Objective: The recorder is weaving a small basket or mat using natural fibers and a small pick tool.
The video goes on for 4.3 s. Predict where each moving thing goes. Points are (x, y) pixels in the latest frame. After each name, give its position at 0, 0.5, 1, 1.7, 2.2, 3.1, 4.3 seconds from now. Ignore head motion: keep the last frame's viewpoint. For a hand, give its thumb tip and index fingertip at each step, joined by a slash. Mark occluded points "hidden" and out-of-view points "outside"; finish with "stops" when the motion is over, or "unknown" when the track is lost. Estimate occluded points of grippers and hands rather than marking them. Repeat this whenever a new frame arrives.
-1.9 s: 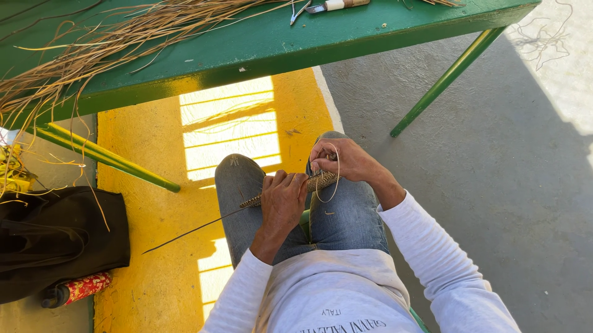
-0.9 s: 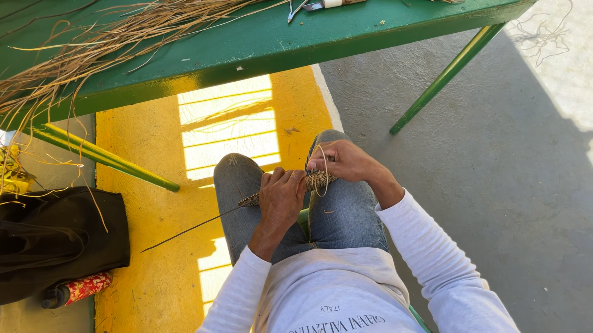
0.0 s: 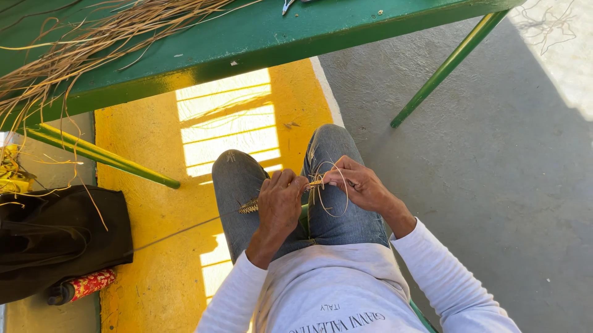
small woven fiber mat: (291, 193) (287, 184) stops
pale weaving fiber strand: (345, 182) (337, 158) (335, 146) (334, 138) (299, 137) (306, 139) (304, 166)
left hand: (308, 187)/(306, 182) (311, 176)/(308, 173) (309, 170)/(306, 167) (307, 169)/(314, 157) (307, 168)/(310, 159) (307, 178)/(308, 171) (304, 164)/(311, 154)
right hand: (333, 182)/(322, 179) (328, 172)/(322, 164) (318, 164)/(321, 162) (319, 172)/(318, 167) (317, 176)/(313, 167) (310, 139)/(301, 139) (310, 175)/(310, 158)

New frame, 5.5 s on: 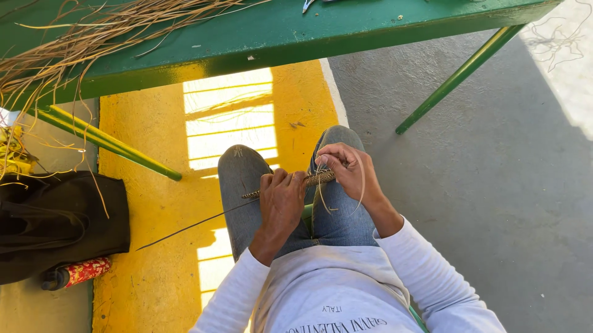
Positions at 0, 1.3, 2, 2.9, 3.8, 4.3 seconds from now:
pale weaving fiber strand: (361, 171) (371, 171) (364, 164) (379, 175) (334, 125) (384, 138)
left hand: (308, 181)/(304, 176) (310, 188)/(309, 183) (287, 189)/(284, 184) (306, 195)/(302, 185) (309, 171)/(306, 167) (306, 174)/(312, 160)
right hand: (323, 157)/(319, 153) (322, 178)/(323, 174) (327, 177)/(314, 174) (332, 182)/(330, 175) (315, 159)/(316, 156) (497, 86)/(497, 89)

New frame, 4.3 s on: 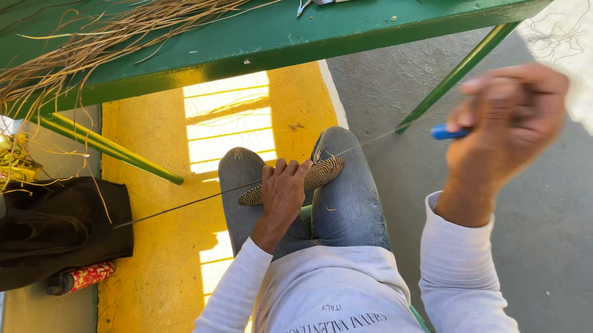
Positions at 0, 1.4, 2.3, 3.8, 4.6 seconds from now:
blue-handled pick tool: (454, 132) hidden hidden (448, 203) hidden
pale weaving fiber strand: (380, 138) (348, 162) (321, 148) (430, 197) (351, 172)
left hand: (304, 175)/(310, 161) (309, 180)/(306, 170) (311, 174)/(311, 166) (306, 165)/(306, 154) (304, 181)/(302, 174)
right hand: (488, 84)/(490, 88) (314, 162)/(313, 160) (315, 158)/(316, 155) (491, 191)/(500, 186) (316, 155)/(312, 153)

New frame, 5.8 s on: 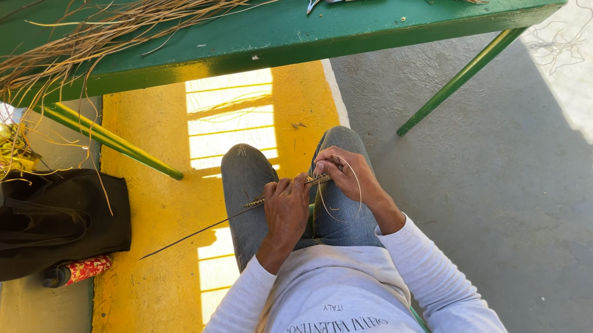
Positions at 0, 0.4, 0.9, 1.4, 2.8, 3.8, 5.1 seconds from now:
pale weaving fiber strand: (358, 181) (346, 184) (366, 176) (337, 139) hidden (303, 151) (354, 175)
left hand: (309, 186)/(303, 174) (309, 185)/(303, 174) (309, 183)/(304, 181) (309, 177)/(308, 171) (305, 165)/(311, 155) (305, 166)/(311, 153) (304, 180)/(300, 174)
right hand: (320, 163)/(316, 162) (317, 169)/(318, 168) (320, 177)/(320, 172) (322, 166)/(321, 161) (317, 166)/(317, 157) (311, 171)/(310, 163) (319, 156)/(318, 151)

